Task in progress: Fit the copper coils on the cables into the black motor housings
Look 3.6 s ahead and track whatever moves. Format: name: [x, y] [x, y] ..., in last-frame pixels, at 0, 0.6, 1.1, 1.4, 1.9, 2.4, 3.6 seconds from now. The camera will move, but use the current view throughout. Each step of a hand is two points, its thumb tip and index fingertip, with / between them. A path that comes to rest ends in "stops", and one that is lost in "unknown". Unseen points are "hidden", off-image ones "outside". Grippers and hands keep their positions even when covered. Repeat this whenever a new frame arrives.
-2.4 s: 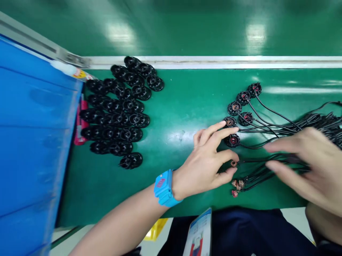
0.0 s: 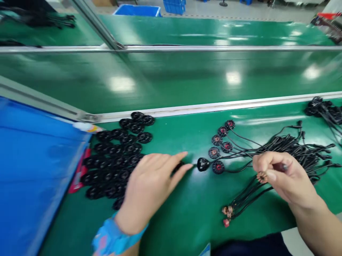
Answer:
copper coil on black cable: [262, 177] [230, 192] [229, 191] [227, 190] [227, 191] [230, 193] [226, 194]
round black motor housing: hidden [181, 187] [181, 187] [181, 187] [181, 187] [181, 187] [214, 197]
left hand: [190, 167]/[188, 156] [233, 204]/[230, 194] [232, 201]/[228, 190] [232, 200]/[226, 189] [229, 197]/[227, 189] [232, 200]/[232, 191] [214, 210]/[217, 189]
right hand: [264, 176]/[262, 177] [235, 197]/[233, 184] [234, 195]/[233, 185] [239, 191]/[236, 189] [233, 194]/[232, 181] [240, 192]/[235, 194] [235, 194]/[229, 194]

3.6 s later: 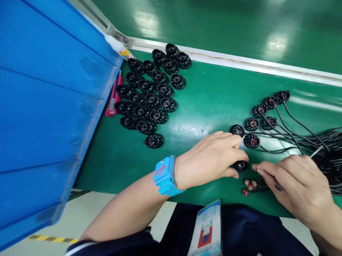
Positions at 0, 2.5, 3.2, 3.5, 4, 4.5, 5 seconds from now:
copper coil on black cable: [254, 167] hidden hidden [253, 149] [258, 146] stops
round black motor housing: [240, 165] [253, 164] [254, 164] [252, 149] [257, 146] stops
small dark-handled screwdriver: [295, 172] hidden [294, 179] [301, 172] [311, 161] [318, 158] [327, 154]
left hand: [235, 176]/[243, 159] [250, 158]/[247, 163] [250, 161]/[248, 162] [249, 152]/[253, 143] [268, 189]/[262, 171] [272, 182]/[267, 169] [278, 172]/[266, 164]

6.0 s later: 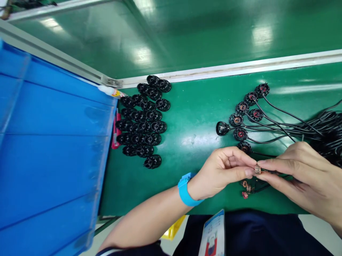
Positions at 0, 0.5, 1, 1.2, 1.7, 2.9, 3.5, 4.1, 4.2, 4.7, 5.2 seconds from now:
copper coil on black cable: [258, 169] [258, 170] [257, 171] [276, 164] outside [257, 163] [257, 161] [257, 164] stops
small dark-handled screwdriver: [302, 144] hidden hidden hidden hidden hidden hidden hidden hidden [293, 153] [295, 152]
left hand: [260, 175]/[253, 168] [261, 181]/[250, 168] [262, 180]/[257, 176] [245, 166]/[244, 154] [220, 148]/[217, 137] [261, 171]/[255, 160] [261, 171]/[256, 159] [261, 169]/[257, 160] [261, 169]/[258, 159] [265, 172]/[260, 162] [264, 169]/[258, 163]
right hand: [261, 171]/[261, 165] [262, 171]/[261, 166] [265, 169]/[265, 173] [281, 164]/[278, 165] outside [263, 171]/[261, 164] [265, 167]/[263, 163] [262, 166]/[264, 166] [263, 166]/[263, 166] [265, 165]/[267, 171] [265, 165]/[268, 171]

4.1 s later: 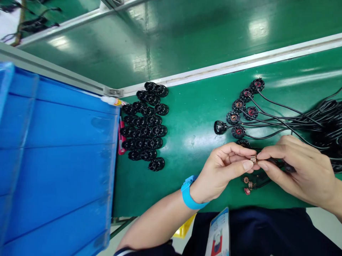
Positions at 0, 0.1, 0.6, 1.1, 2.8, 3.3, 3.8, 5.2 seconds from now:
copper coil on black cable: [253, 160] [254, 159] [255, 161] [255, 160] outside [244, 156] [251, 159] [250, 161]
round black motor housing: hidden hidden hidden hidden [197, 138] [225, 149] [235, 161] [246, 161]
bunch of black motor housings: hidden hidden hidden hidden [179, 143] [206, 157] hidden hidden
small dark-handled screwdriver: hidden hidden [289, 147] [291, 145] hidden [291, 139] [303, 139] [306, 143]
left hand: [257, 165]/[253, 156] [257, 165]/[254, 155] [260, 167]/[256, 158] [260, 164]/[255, 159] [203, 158]/[202, 136] [227, 164]/[223, 144] [236, 168]/[238, 158] [256, 168]/[251, 155]
right hand: [259, 162]/[261, 162] [260, 162]/[260, 161] [262, 160]/[264, 167] [261, 160]/[265, 167] outside [252, 157]/[247, 155] [258, 160]/[259, 159] [259, 165]/[260, 167]

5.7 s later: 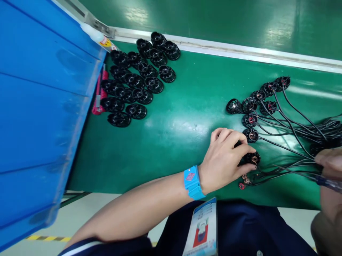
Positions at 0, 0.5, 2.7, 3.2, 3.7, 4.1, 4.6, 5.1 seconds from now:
copper coil on black cable: [255, 159] [254, 159] [285, 202] [281, 201] [276, 195] [272, 190] [274, 193] [274, 192]
small dark-handled screwdriver: hidden hidden hidden outside [325, 191] [314, 194] [314, 197] [311, 198]
left hand: [255, 167]/[253, 153] [254, 164]/[252, 153] [290, 211]/[282, 189] [281, 210]/[288, 201] [280, 203]/[272, 201] [275, 197]/[270, 193] [275, 202]/[274, 196] [280, 205]/[280, 191]

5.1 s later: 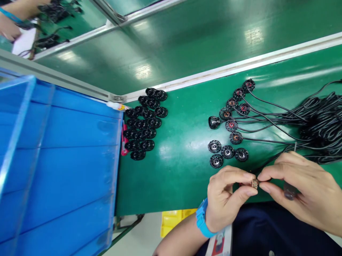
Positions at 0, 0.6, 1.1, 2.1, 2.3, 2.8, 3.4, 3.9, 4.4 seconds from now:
copper coil on black cable: [255, 183] [255, 184] [248, 179] [257, 192] [256, 190] [258, 190] [250, 183] [253, 181] outside
small dark-handled screwdriver: [291, 181] [293, 185] [291, 186] [293, 188] [292, 187] [293, 189] [289, 185] [291, 181] hidden
left hand: [258, 194]/[254, 181] [260, 195]/[251, 190] [251, 189]/[245, 183] [265, 203]/[264, 189] [266, 203]/[260, 195] [267, 206]/[261, 196] [255, 193]/[247, 188] [258, 196]/[237, 170] [230, 158]/[225, 147]
right hand: [264, 186]/[263, 185] [265, 187]/[261, 185] [268, 185]/[260, 187] [268, 189]/[261, 192] [266, 189]/[259, 186] [266, 191]/[263, 190] [260, 186]/[255, 179] [267, 176]/[261, 181] [334, 136]/[325, 150]

